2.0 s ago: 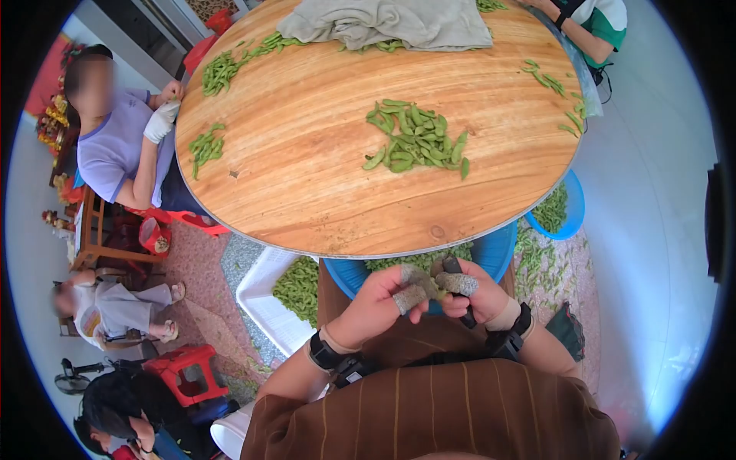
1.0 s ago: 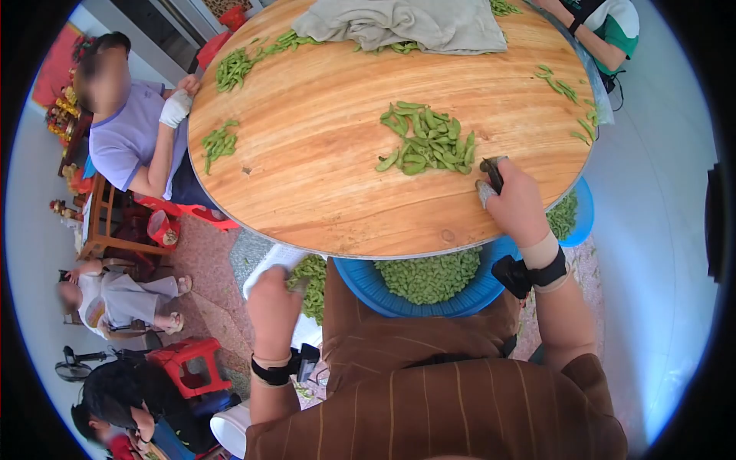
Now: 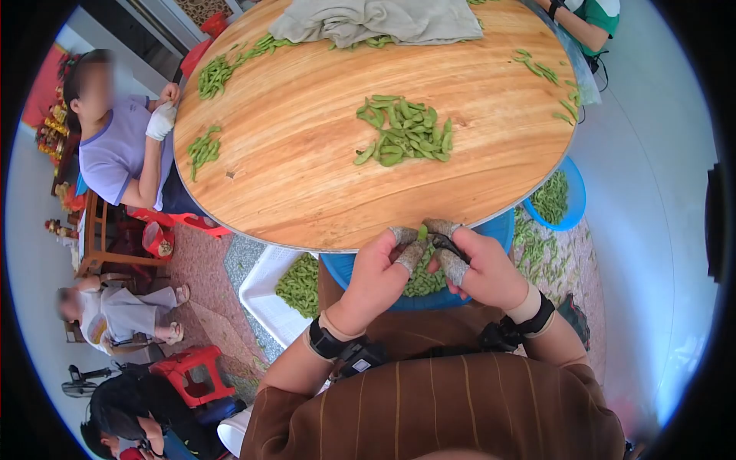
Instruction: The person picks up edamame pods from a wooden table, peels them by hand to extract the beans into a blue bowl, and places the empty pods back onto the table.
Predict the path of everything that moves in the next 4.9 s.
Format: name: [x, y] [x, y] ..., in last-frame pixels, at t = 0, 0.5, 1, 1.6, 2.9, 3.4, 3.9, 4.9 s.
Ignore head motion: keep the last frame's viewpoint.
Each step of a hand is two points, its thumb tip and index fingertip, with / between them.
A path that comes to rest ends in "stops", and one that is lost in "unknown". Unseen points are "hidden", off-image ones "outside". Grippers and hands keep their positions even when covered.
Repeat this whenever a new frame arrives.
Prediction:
small black knife: [449, 246] [463, 272] [457, 277] [423, 276] [426, 276] [414, 248] [381, 201] [435, 245]
green edamame pod: [422, 235] [427, 248] [424, 262] [412, 288] hidden hidden hidden hidden
green edamame pod: [365, 155] [365, 155] [365, 155] [365, 155] [367, 158] [340, 199] [357, 200] [398, 229]
left hand: [418, 252]/[425, 236] [419, 265]/[427, 260] [413, 268]/[422, 267] [403, 296]/[409, 294] [356, 162]/[357, 146] [322, 218]/[327, 183] [322, 228]/[335, 194] [396, 246]/[408, 240]
right hand: [446, 264]/[430, 243] [448, 256]/[437, 260] [448, 269]/[436, 272] [431, 290]/[433, 276] [430, 289]/[431, 278] [404, 266]/[409, 254] [382, 213]/[388, 202] [427, 264]/[423, 229]

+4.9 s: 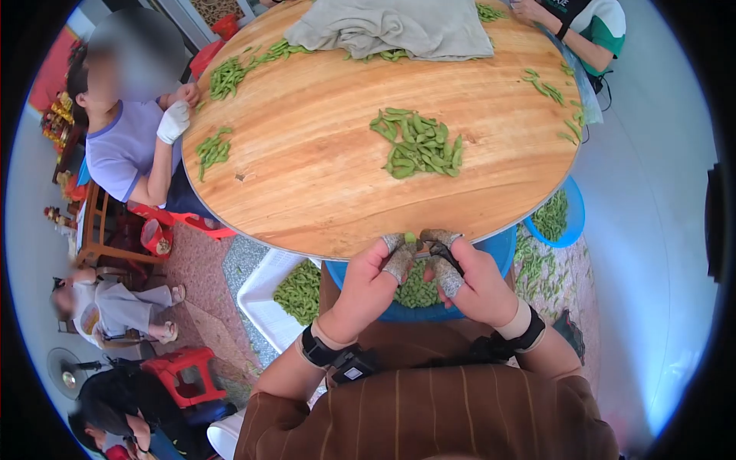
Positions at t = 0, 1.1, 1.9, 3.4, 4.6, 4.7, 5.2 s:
small black knife: [445, 256] [441, 269] [447, 277] [445, 195] [460, 168] [461, 172] [447, 199]
green edamame pod: [409, 240] [416, 265] [420, 294] hidden hidden hidden hidden
green edamame pod: hidden hidden hidden hidden [443, 172] [443, 177] [422, 215]
left hand: [406, 256]/[418, 251] [406, 277]/[405, 270] [407, 301]/[409, 303] [292, 305]/[291, 306] [352, 284]/[345, 278] [370, 276]/[367, 266] [405, 221]/[417, 203]
right hand: [436, 274]/[433, 240] [438, 280]/[428, 280] [445, 289]/[451, 277] [431, 207]/[436, 200] [435, 149]/[431, 152] [435, 155]/[433, 157] [426, 193]/[417, 181]

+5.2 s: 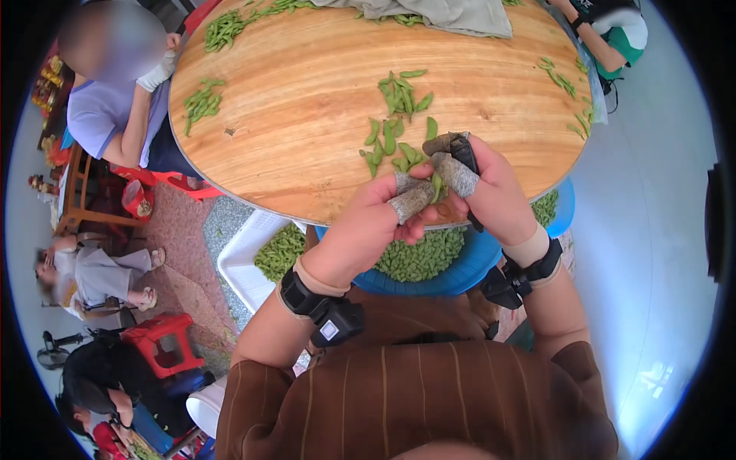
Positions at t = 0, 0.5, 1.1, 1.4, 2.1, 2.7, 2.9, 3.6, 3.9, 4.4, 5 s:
small black knife: [466, 172] [479, 207] [472, 238] [465, 246] [461, 242] [457, 254] [461, 258] [444, 261] [446, 259] [450, 193] [478, 208]
green edamame pod: [437, 186] [429, 212] [441, 230] [438, 234] [436, 239] [434, 250] [434, 257] [421, 278] [414, 285] hidden hidden
left hand: [419, 191]/[430, 173] [433, 224]/[438, 201] [425, 242]/[431, 229] [432, 251]/[436, 240] [422, 252]/[427, 240] [422, 258]/[420, 253] [421, 271]/[425, 278] [416, 286]/[415, 285] [405, 287]/[406, 294] [317, 259]/[309, 253] [407, 206]/[417, 194]
right hand: [445, 163]/[434, 149] [453, 210]/[443, 204] [467, 250]/[454, 218] [464, 264]/[452, 239] [461, 258]/[441, 234] [457, 270]/[437, 256] [449, 276]/[436, 262] [425, 281]/[436, 268] [424, 275]/[428, 262] [444, 195]/[444, 174] [454, 207]/[457, 182]

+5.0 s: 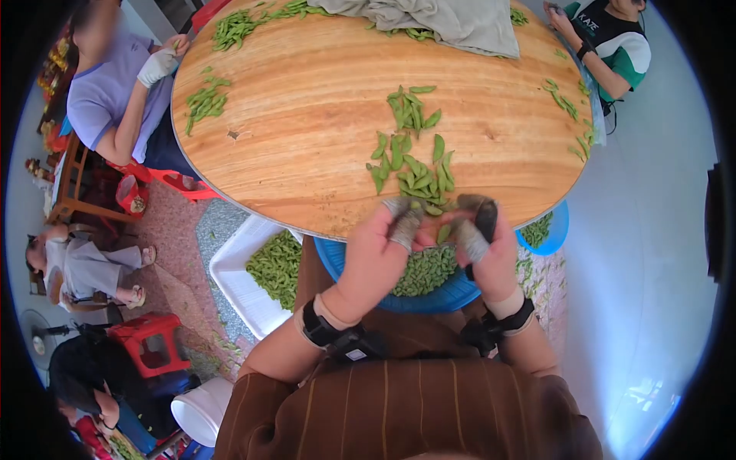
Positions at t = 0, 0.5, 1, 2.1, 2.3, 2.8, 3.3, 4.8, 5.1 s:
small black knife: [483, 228] [462, 258] [454, 283] [458, 244] [473, 250] [462, 270] [466, 272] [439, 277] [471, 203]
green edamame pod: [444, 233] [440, 246] [432, 273] hidden hidden hidden hidden hidden hidden
green edamame pod: hidden hidden [446, 235] [441, 239] [441, 243] [441, 254] [446, 264] [373, 281] hidden
left hand: [414, 223]/[424, 212] [427, 259]/[432, 252] [415, 269]/[430, 276] [357, 285]/[348, 268] [426, 270]/[422, 251] [423, 272]/[436, 265] [425, 269]/[435, 265] [367, 284]/[368, 292] [280, 277]/[271, 273]
right hand: [460, 226]/[464, 201] [460, 270]/[442, 237] [440, 289]/[430, 265] [463, 253]/[452, 227] [467, 260]/[458, 231] [461, 288]/[444, 264] [458, 281]/[447, 277] [435, 281]/[433, 263] [470, 212]/[465, 189]

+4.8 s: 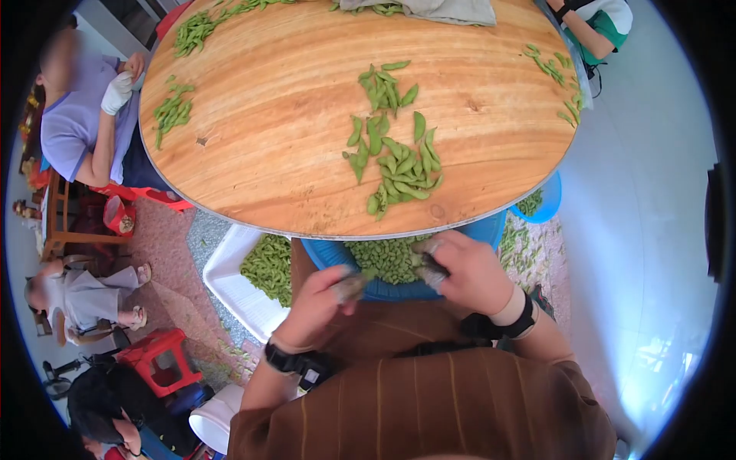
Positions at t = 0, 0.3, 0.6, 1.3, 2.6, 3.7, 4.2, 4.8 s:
small black knife: [434, 264] [461, 182] [473, 188] [496, 211] [459, 258] [465, 244] [451, 253] [448, 253]
green edamame pod: hidden [435, 177] [441, 186] hidden [437, 261] [429, 230] [419, 242] [426, 254]
left hand: [359, 281]/[361, 289] [270, 282]/[261, 279] [345, 264]/[341, 249] [433, 237]/[440, 213] [419, 256]/[441, 255] [423, 253]/[445, 246] [406, 257]/[419, 256] [414, 264]/[426, 267]
right hand: [430, 270]/[426, 251] [461, 192]/[453, 168] [460, 198]/[458, 176] [472, 216]/[464, 196] [456, 275]/[433, 258] [444, 258]/[450, 240] [448, 274]/[434, 255] [447, 281]/[430, 267]

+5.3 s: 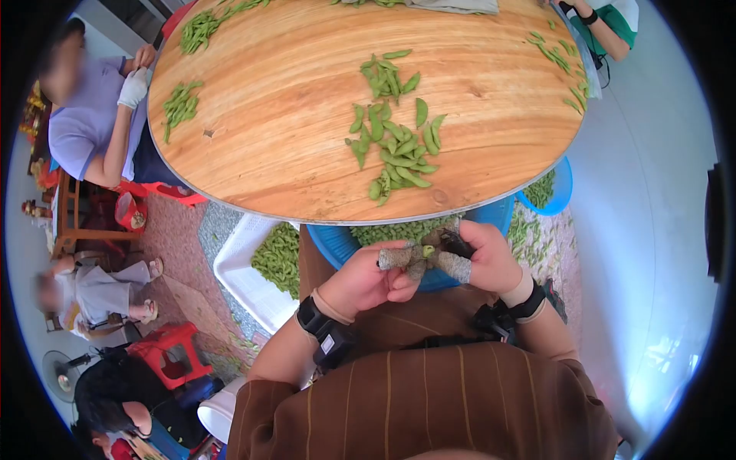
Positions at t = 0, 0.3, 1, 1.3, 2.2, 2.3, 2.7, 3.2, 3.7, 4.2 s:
small black knife: [457, 244] [427, 255] [421, 176] [445, 218] [449, 246] [449, 244] [463, 247] [442, 250] [444, 250] [458, 198]
green edamame pod: [428, 251] [404, 265] hidden hidden hidden hidden hidden hidden hidden hidden
green edamame pod: hidden hidden [386, 194] [407, 214] [424, 247] [423, 244] [434, 245] [416, 258] [382, 266] hidden
left hand: [408, 245]/[419, 261] [398, 257]/[402, 272] [342, 241]/[339, 225] [396, 238]/[408, 241] [425, 262]/[418, 247] [414, 250]/[405, 242] [418, 268]/[424, 274] [392, 266]/[399, 268] [368, 279]/[371, 285] [361, 249]/[368, 233]
right hand: [434, 260]/[430, 238] [420, 269]/[418, 255] [393, 195]/[396, 168] [432, 235]/[426, 208] [444, 256]/[431, 255] [443, 254]/[431, 254] [446, 255]/[448, 235] [441, 262]/[449, 244] [426, 265]/[430, 247] [434, 203]/[443, 186]

